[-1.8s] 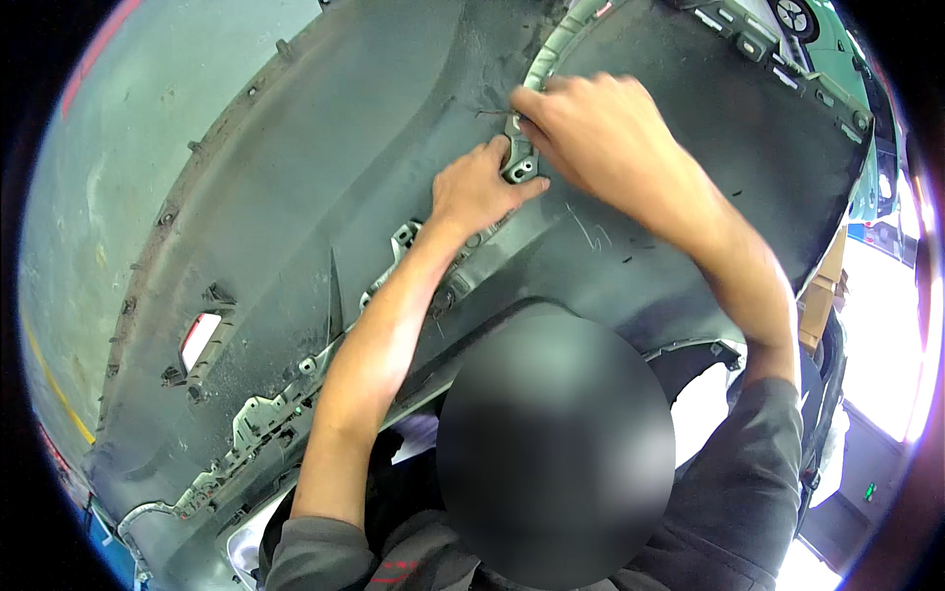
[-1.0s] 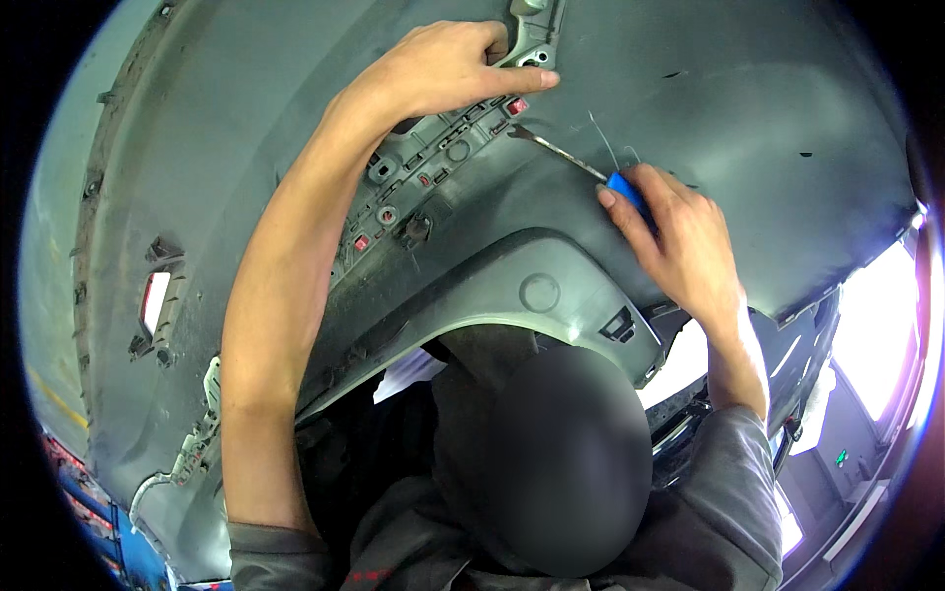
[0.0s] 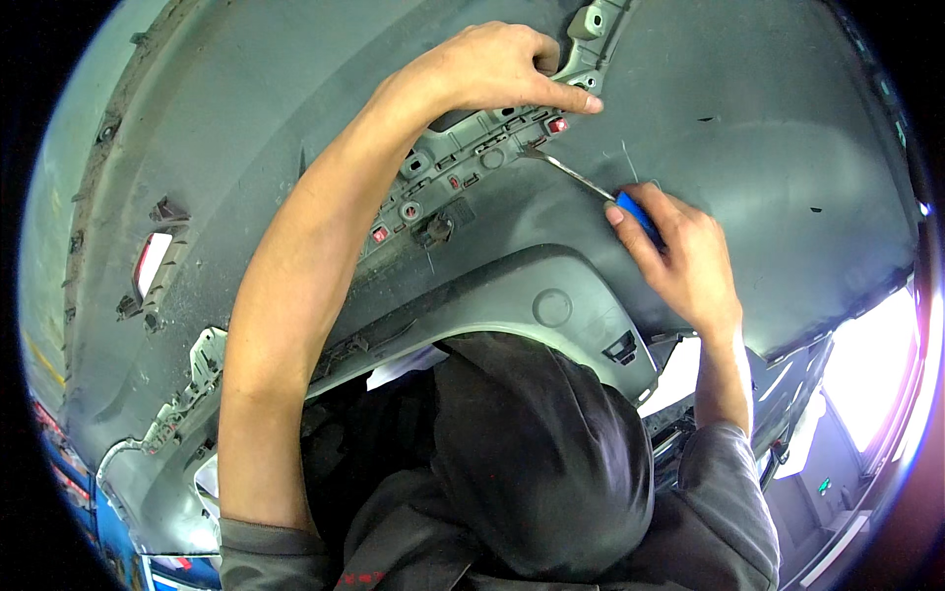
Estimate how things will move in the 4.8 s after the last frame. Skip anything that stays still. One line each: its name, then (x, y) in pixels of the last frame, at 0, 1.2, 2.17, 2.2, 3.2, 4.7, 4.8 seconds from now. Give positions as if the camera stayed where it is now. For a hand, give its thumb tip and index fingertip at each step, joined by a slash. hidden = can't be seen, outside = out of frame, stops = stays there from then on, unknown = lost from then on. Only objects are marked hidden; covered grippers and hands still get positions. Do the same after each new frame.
blue-handled trim pry tool: (608, 197) (547, 222) (475, 233) (474, 232) (484, 221) (466, 218) (465, 218)
left hand: (593, 114)/(527, 87) (393, 171)/(384, 126) (375, 242)/(361, 180) (376, 241)/(361, 180) (388, 249)/(352, 201) (395, 246)/(366, 195) (395, 245)/(365, 195)
right hand: (616, 216)/(629, 202) (557, 242)/(570, 219) (483, 249)/(501, 225) (482, 248)/(500, 224) (488, 239)/(502, 213) (475, 239)/(489, 206) (473, 240)/(488, 208)

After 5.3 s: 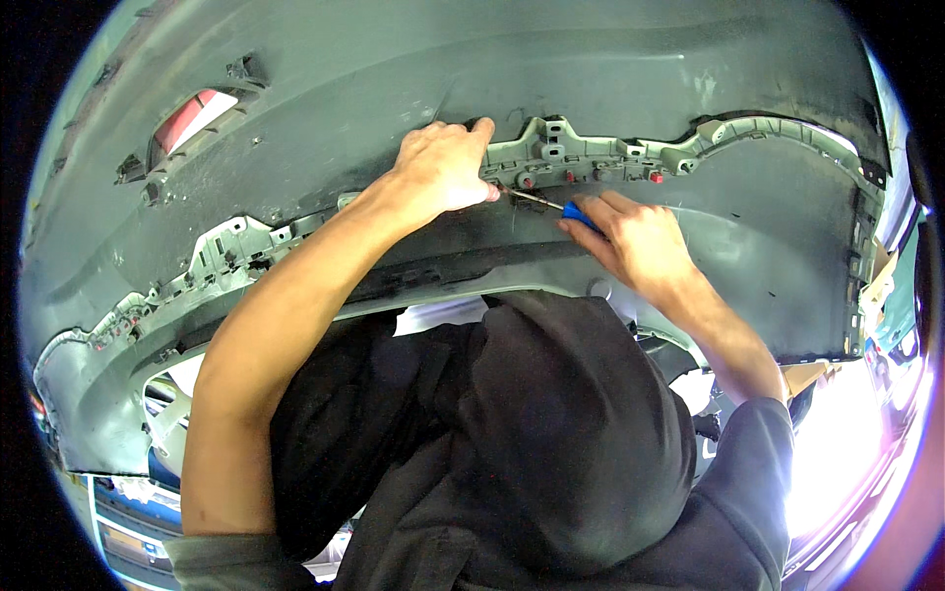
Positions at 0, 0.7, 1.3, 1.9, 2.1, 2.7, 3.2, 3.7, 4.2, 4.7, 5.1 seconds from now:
blue-handled trim pry tool: (561, 208) (579, 247) (550, 245) (571, 245) (618, 241) (644, 240) (635, 225) (617, 220) (616, 218) (605, 211) (587, 211)
left hand: (494, 196)/(477, 140) (492, 197)/(472, 142) (462, 193)/(470, 133) (457, 197)/(465, 137) (451, 197)/(458, 139) (526, 165)/(515, 118) (576, 122)/(537, 110) (570, 130)/(540, 121) (573, 119)/(535, 121) (582, 119)/(540, 126) (577, 111)/(545, 123)
right hand: (569, 230)/(587, 217) (590, 269)/(603, 248) (558, 260)/(568, 246) (592, 262)/(593, 248) (615, 253)/(626, 254) (641, 248)/(642, 244) (636, 238)/(641, 239) (623, 237)/(628, 238) (622, 234)/(630, 235) (609, 226)/(619, 228) (587, 226)/(601, 239)

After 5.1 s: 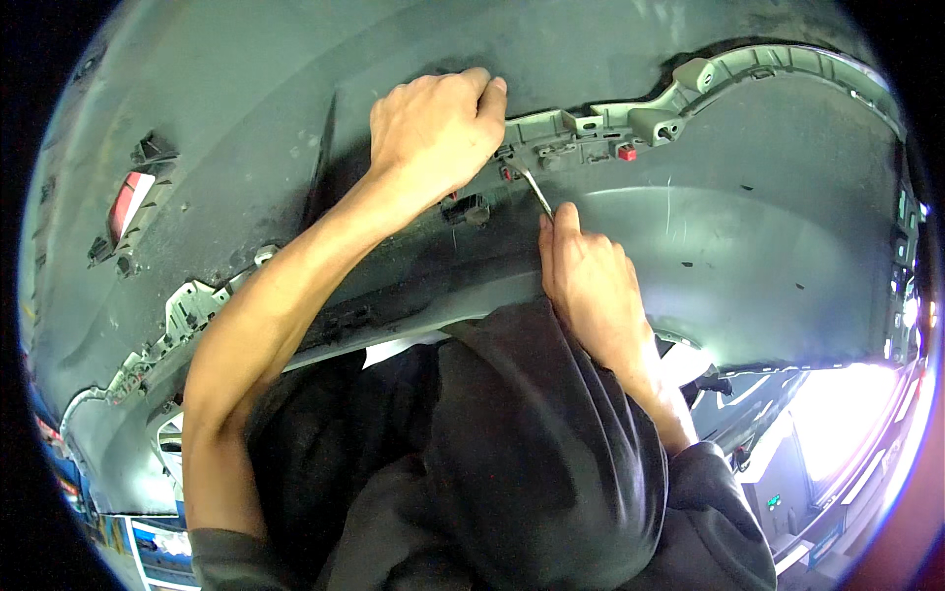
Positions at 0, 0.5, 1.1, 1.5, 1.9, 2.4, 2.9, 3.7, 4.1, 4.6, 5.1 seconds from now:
blue-handled trim pry tool: (546, 208) (564, 206) (596, 235) (595, 235) (583, 239) (580, 232) (586, 245) (567, 224) (564, 205) (542, 204) (568, 221)
left hand: (502, 85)/(472, 109) (515, 89)/(480, 108) (517, 145)/(487, 97) (519, 149)/(485, 96) (523, 151)/(486, 101) (522, 150)/(487, 100) (515, 145)/(483, 99) (510, 144)/(484, 99) stops
right hand: (547, 228)/(570, 240) (555, 216)/(585, 221) (596, 257)/(619, 252) (591, 253)/(618, 254) (580, 256)/(604, 276) (591, 243)/(588, 278) (585, 264)/(605, 279) (567, 246)/(598, 262) (566, 223)/(612, 231) (549, 225)/(591, 246) (566, 239)/(604, 256)

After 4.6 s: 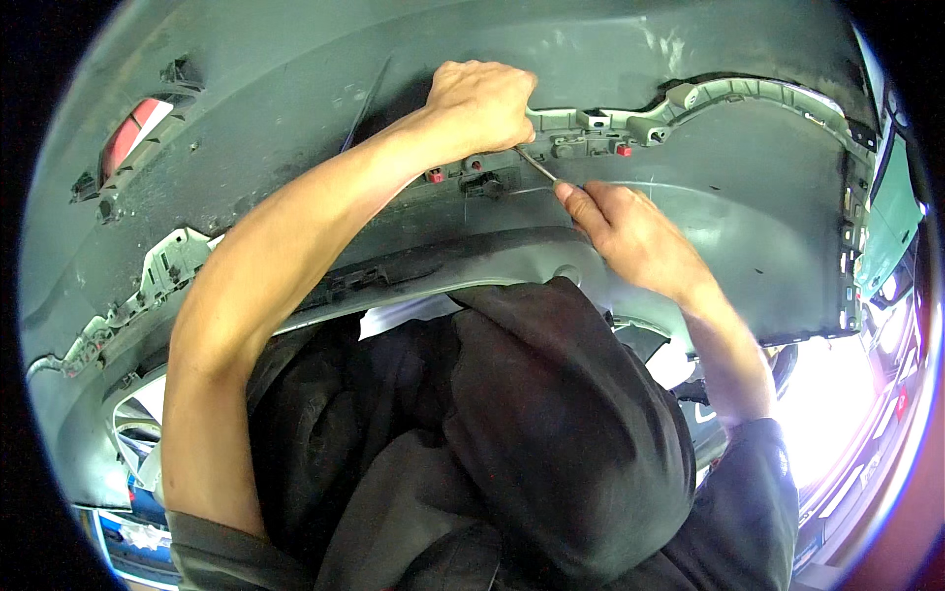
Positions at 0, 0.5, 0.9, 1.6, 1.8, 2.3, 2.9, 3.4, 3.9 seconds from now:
blue-handled trim pry tool: (555, 180) (574, 198) (637, 198) (646, 179) (633, 183) (631, 178) (680, 187) (644, 132) (635, 125)
left hand: (524, 139)/(512, 99) (522, 137)/(509, 95) (521, 134)/(502, 96) (524, 137)/(509, 95) (521, 136)/(506, 96) (521, 134)/(503, 97) (513, 134)/(500, 90) (527, 113)/(503, 101) (527, 116)/(504, 100)
right hand: (564, 196)/(592, 221) (574, 210)/(600, 232) (631, 212)/(656, 231) (644, 191)/(674, 210) (638, 194)/(663, 229) (641, 179)/(650, 230) (674, 199)/(694, 204) (651, 143)/(674, 157) (658, 156)/(657, 157)

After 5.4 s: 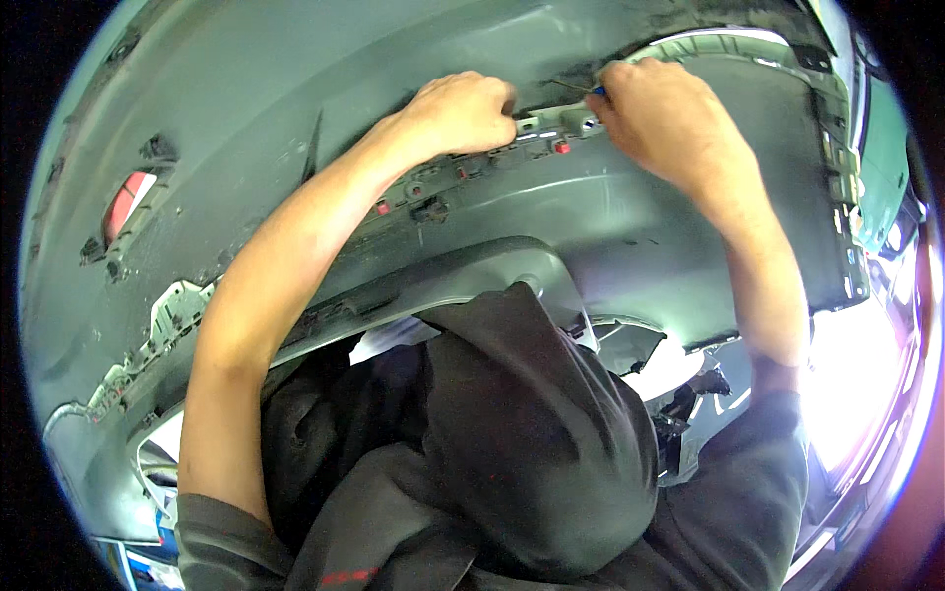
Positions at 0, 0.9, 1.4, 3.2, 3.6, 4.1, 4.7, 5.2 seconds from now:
blue-handled trim pry tool: (594, 90) (525, 99) (539, 109) (414, 190) (405, 192) (440, 166) (434, 137) (408, 134)
left hand: (495, 124)/(498, 111) (459, 145)/(449, 138) (429, 148)/(433, 125) (401, 142)/(383, 151) (399, 137)/(383, 153) (390, 131)/(383, 154) (368, 161)/(377, 152) (375, 177)/(380, 167)
right hand: (599, 100)/(629, 105) (549, 111)/(562, 119) (543, 118)/(575, 120) (412, 207)/(450, 191) (399, 199)/(447, 198) (434, 171)/(475, 174) (429, 142)/(488, 130) (416, 153)/(457, 138)

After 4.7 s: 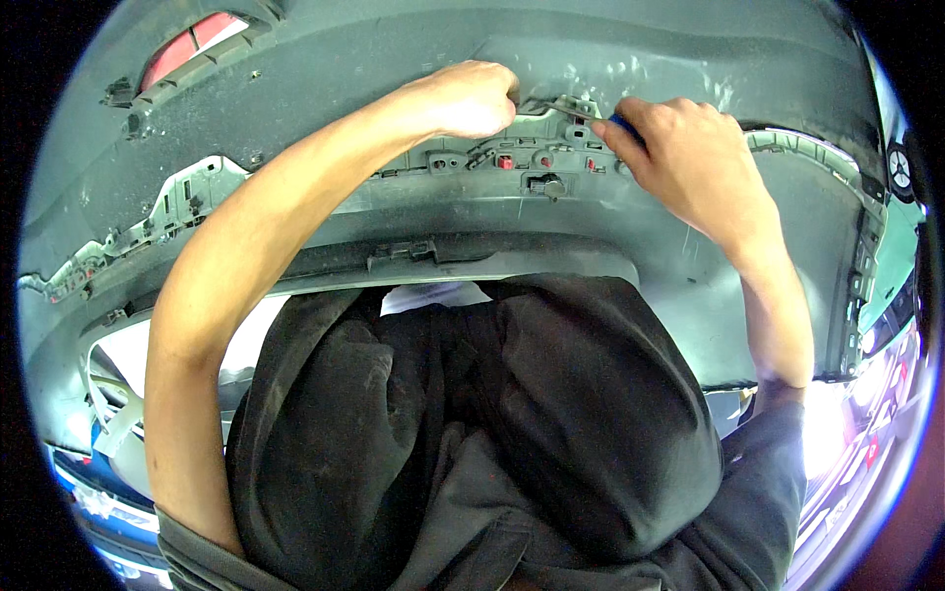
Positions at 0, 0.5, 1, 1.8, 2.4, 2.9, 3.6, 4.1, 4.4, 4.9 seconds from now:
blue-handled trim pry tool: (605, 121) (580, 106) (611, 114) (593, 189) (566, 193) (574, 204) (685, 171) (646, 110) (648, 106) (747, 111)
left hand: (497, 111)/(499, 108) (506, 130)/(502, 122) (498, 124)/(511, 102) (512, 129)/(520, 114) (516, 108)/(506, 130) (548, 91)/(527, 119) (592, 98)/(524, 116) (574, 89)/(529, 112) (559, 87)/(519, 109) (567, 82)/(504, 112)
right hand: (608, 123)/(649, 138) (582, 126)/(622, 132) (606, 122)/(640, 132) (591, 202)/(612, 200) (570, 201)/(568, 205) (570, 176)/(551, 176) (687, 182)/(699, 183) (657, 108)/(671, 126) (662, 104)/(672, 121) (735, 124)/(748, 120)

